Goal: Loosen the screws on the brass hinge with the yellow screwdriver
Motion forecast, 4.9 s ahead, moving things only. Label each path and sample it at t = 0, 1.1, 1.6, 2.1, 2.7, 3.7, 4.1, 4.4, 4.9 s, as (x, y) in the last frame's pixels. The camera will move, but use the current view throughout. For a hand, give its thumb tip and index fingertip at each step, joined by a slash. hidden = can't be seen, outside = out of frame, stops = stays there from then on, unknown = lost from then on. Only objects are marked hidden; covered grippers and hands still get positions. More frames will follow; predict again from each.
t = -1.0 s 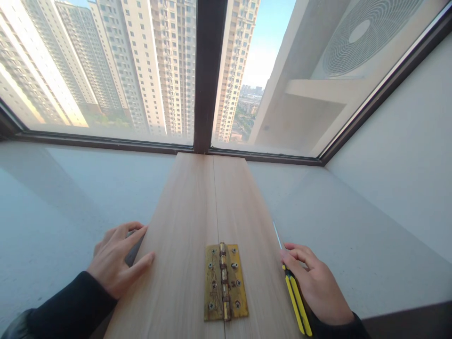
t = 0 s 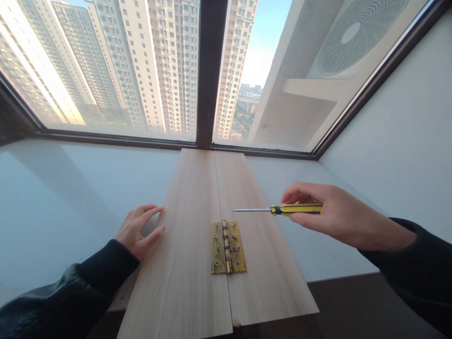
yellow and black screwdriver: (280, 210) (259, 204) (259, 209) (262, 203) (258, 203) (251, 204) (244, 201) (251, 207) (249, 205)
left hand: (162, 224)/(163, 210) (158, 220)/(150, 239) (161, 222)/(152, 241) stops
right hand: (294, 212)/(283, 206) (260, 192)/(266, 201) (261, 194)/(269, 203) (264, 189)/(271, 199) (255, 182)/(278, 196) (265, 175)/(263, 191) (255, 189)/(254, 193) (278, 182)/(252, 195) (277, 187)/(246, 195)

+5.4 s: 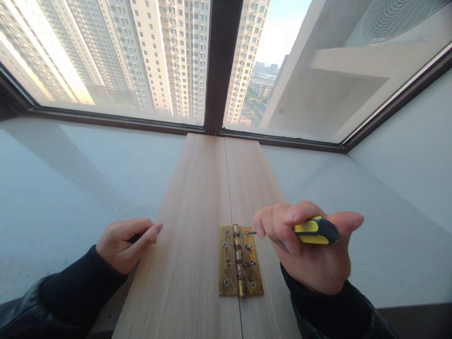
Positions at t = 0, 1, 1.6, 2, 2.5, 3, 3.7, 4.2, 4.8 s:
yellow and black screwdriver: (297, 232) (294, 221) (287, 225) (289, 225) (288, 226) (286, 227) (300, 225) (298, 217) (303, 219)
right hand: (368, 207)/(289, 223) (352, 195)/(295, 193) (370, 218)/(284, 193) (350, 201)/(293, 194) (357, 211)/(278, 200) (339, 211)/(285, 195) (351, 244)/(297, 219) (374, 218)/(293, 190) (337, 225)/(303, 207)

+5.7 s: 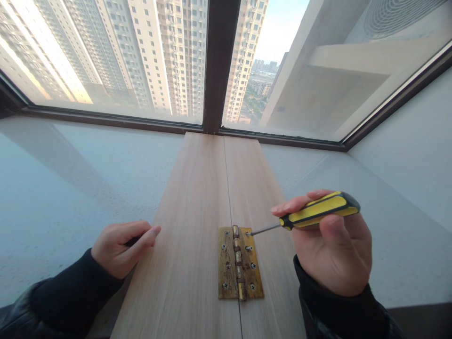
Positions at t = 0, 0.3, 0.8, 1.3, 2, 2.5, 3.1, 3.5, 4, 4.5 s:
yellow and black screwdriver: (302, 218) (306, 224) (311, 230) (304, 220) (306, 215) (315, 228) (312, 230) (313, 233) (310, 237) (327, 250)
right hand: (326, 212)/(315, 197) (354, 225)/(310, 213) (350, 231)/(315, 220) (341, 212)/(334, 177) (360, 209)/(330, 179) (373, 216)/(335, 183) (365, 223)/(322, 198) (383, 231)/(325, 209) (408, 234)/(329, 217) (450, 243)/(351, 237)

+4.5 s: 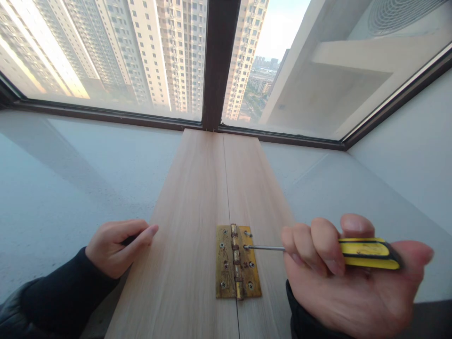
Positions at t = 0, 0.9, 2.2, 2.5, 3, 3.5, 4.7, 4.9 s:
yellow and black screwdriver: (328, 251) (320, 254) (319, 250) (320, 248) (320, 241) (316, 236) (314, 229) (319, 232)
right hand: outside/(354, 238) (443, 280)/(358, 245) outside/(347, 234) unknown

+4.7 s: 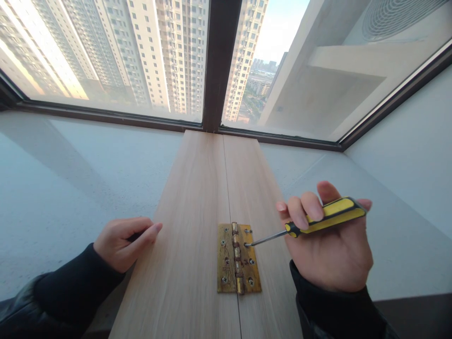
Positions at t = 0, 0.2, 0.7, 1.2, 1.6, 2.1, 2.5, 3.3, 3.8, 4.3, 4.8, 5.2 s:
yellow and black screwdriver: (309, 222) (313, 224) (311, 236) (309, 222) (306, 219) (312, 230) (314, 217) (309, 220) (311, 223) (311, 205) (303, 209) (323, 223)
right hand: (368, 199)/(322, 186) (416, 205)/(324, 200) (451, 218)/(323, 195) (417, 189)/(317, 189) (419, 186)/(313, 184) unknown

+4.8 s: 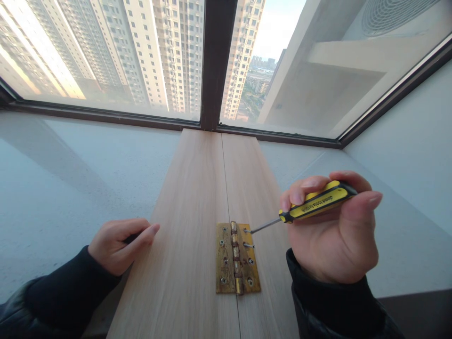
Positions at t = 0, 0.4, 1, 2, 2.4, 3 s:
yellow and black screwdriver: (302, 209) (323, 223) (320, 250) (322, 272) (306, 254) (322, 291)
right hand: (382, 186)/(340, 178) (390, 177)/(344, 183) (446, 252)/(370, 232) unknown

